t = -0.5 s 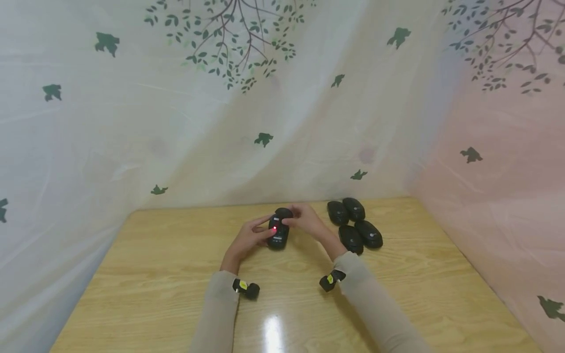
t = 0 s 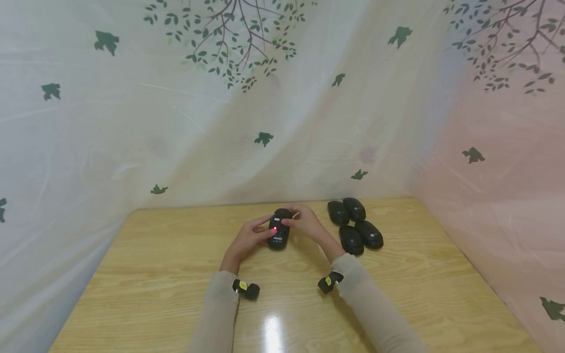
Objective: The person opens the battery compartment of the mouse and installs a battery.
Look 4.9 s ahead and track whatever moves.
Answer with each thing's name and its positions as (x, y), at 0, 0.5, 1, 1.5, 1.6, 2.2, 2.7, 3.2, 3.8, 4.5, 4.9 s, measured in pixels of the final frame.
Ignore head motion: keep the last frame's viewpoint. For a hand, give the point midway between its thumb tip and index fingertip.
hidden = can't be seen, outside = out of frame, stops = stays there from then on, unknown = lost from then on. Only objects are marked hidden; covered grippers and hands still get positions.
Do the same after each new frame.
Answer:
black wireless mouse: (279, 232) (279, 232) (278, 232) (278, 233) (278, 233) (278, 234) (278, 232) (278, 233) (280, 231) (290, 228) (298, 223)
left hand: (276, 224) (276, 224) (276, 223) (276, 223) (276, 224) (277, 224) (276, 223) (276, 223) (277, 223) (286, 225) (295, 220)
right hand: (283, 215) (280, 217) (283, 219) (281, 223) (281, 224) (279, 220) (281, 221) (283, 221) (287, 232) (298, 227) (306, 221)

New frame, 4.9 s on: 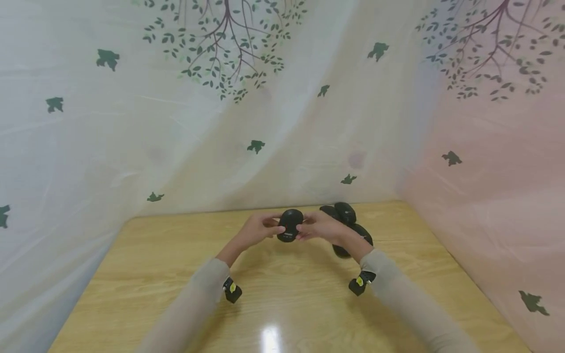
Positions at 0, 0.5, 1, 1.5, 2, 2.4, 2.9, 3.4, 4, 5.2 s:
black wireless mouse: (290, 226) (303, 216) (310, 215) (317, 214) (327, 208) (338, 206) (353, 208) (360, 210) (366, 211) (365, 213)
left hand: (287, 222) (299, 215) (309, 215) (318, 214) (329, 211) (340, 208) (354, 208) (360, 211) (364, 212) (366, 217)
right hand: (297, 224) (308, 217) (315, 216) (323, 214) (333, 209) (344, 206) (358, 208) (365, 210) (370, 212) (370, 215)

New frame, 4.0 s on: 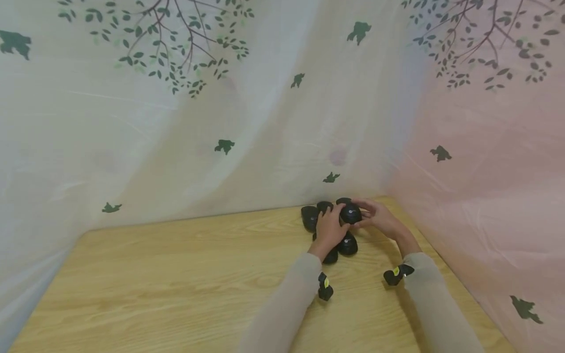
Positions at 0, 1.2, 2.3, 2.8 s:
left hand: (348, 213) (350, 218) (331, 205) (308, 196)

